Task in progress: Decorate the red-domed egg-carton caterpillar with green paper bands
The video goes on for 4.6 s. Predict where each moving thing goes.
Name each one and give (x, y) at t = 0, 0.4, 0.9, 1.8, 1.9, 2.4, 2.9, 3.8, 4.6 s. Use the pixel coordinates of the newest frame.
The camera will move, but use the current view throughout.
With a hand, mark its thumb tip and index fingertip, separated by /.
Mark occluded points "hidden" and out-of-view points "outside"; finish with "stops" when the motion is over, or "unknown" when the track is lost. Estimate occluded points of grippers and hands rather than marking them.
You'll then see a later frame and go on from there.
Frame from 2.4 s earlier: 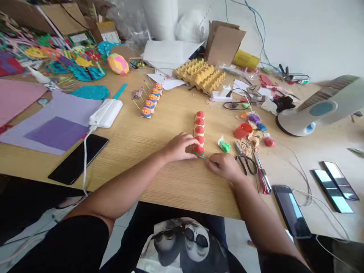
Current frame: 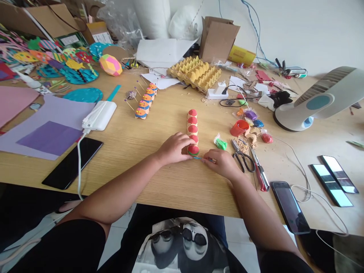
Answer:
small blue sculpting tool: (202, 159) (203, 155) (205, 155) (209, 147) (210, 146) (214, 151) (213, 155) (210, 158) (210, 159)
thin green strip: hidden hidden (202, 155) (198, 148) (196, 149) (200, 151) (200, 153) stops
left hand: (193, 157)/(195, 146) (191, 156)/(194, 146) (200, 158)/(201, 154) (196, 148)/(197, 147) (196, 148)/(196, 148) (197, 148)/(196, 148) (199, 154)/(198, 152) (199, 154)/(198, 154) (196, 152)/(195, 155)
right hand: (202, 159)/(203, 162) (204, 156)/(207, 160) (213, 142)/(211, 153) (212, 148)/(214, 146) (211, 149)/(212, 144) (200, 157)/(204, 152) (201, 154)/(202, 155) (200, 156)/(200, 159) (200, 156)/(199, 159)

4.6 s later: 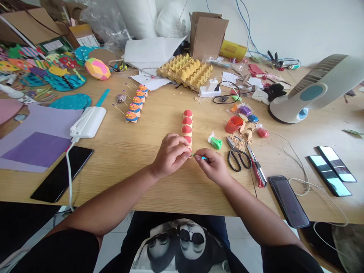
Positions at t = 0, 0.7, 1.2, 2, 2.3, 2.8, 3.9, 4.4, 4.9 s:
small blue sculpting tool: (204, 159) (207, 152) (202, 141) (200, 144) (198, 145) (197, 144) (199, 141) (199, 143) (201, 139)
thin green strip: (193, 155) (193, 152) (188, 140) (188, 144) (187, 144) (187, 144) (187, 144) (187, 145) hidden
left hand: (190, 153)/(189, 155) (189, 150)/(190, 151) (184, 139)/(183, 141) (183, 143)/(182, 144) (181, 143)/(180, 145) (180, 143)/(179, 144) (181, 142)/(179, 143) (178, 140)/(179, 143) (182, 139)/(183, 137)
right hand: (194, 156)/(193, 159) (196, 153)/(195, 154) (191, 141)/(193, 145) (195, 146)/(195, 149) (193, 146)/(193, 149) (191, 146)/(193, 148) (193, 143)/(196, 147) (194, 145)/(198, 152) (191, 140)/(190, 144)

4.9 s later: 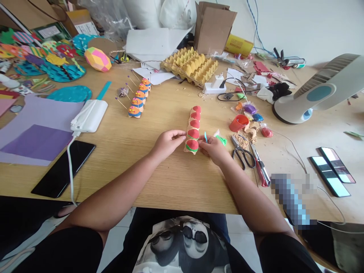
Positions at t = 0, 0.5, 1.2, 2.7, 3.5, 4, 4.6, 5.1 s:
small blue sculpting tool: (206, 137) (205, 138) (200, 143) (200, 145) (201, 146) (203, 145) (203, 147) (203, 144)
left hand: (186, 137)/(187, 134) (188, 141)/(191, 138) (186, 141)/(190, 139) (188, 144)/(191, 140) stops
right hand: (195, 138)/(194, 142) (194, 143)/(199, 145) (201, 143)/(200, 144) (200, 144)/(204, 146) (200, 144)/(204, 146) (199, 144)/(203, 146) (199, 145)/(203, 147) (203, 142)/(208, 143)

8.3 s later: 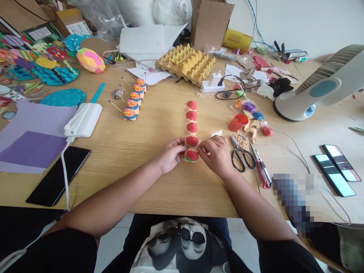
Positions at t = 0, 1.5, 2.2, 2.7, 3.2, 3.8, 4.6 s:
small blue sculpting tool: (199, 149) (202, 148) (201, 150) (201, 149) (201, 150) (207, 139) (201, 147)
left hand: (189, 147)/(189, 143) (193, 149)/(192, 145) (194, 151)/(193, 147) (195, 151)/(194, 148) (196, 152)/(194, 149) (187, 145)/(190, 140) (185, 144)/(191, 142)
right hand: (199, 146)/(201, 150) (199, 148)/(201, 151) (198, 149)/(200, 152) (197, 149)/(200, 151) (198, 149)/(200, 151) (208, 138)/(211, 141) (201, 145)/(203, 148)

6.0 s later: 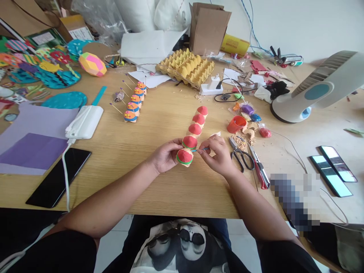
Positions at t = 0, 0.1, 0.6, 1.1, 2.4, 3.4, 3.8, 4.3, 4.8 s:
small blue sculpting tool: (198, 150) (198, 149) (200, 149) (199, 150) (198, 151) (199, 150) (207, 138) (199, 143) (200, 147)
left hand: (184, 146)/(189, 143) (184, 146)/(189, 143) (186, 147)/(190, 143) (187, 147)/(190, 142) (191, 152)/(194, 148) (192, 154)/(195, 149) (186, 147)/(190, 140) (185, 141)/(189, 139) (185, 143)/(191, 142)
right hand: (198, 149)/(201, 152) (198, 149)/(200, 152) (198, 148)/(200, 152) (198, 149)/(200, 152) (197, 150)/(199, 153) (197, 149)/(199, 152) (208, 137)/(210, 141) (201, 143)/(203, 146) (199, 146)/(201, 149)

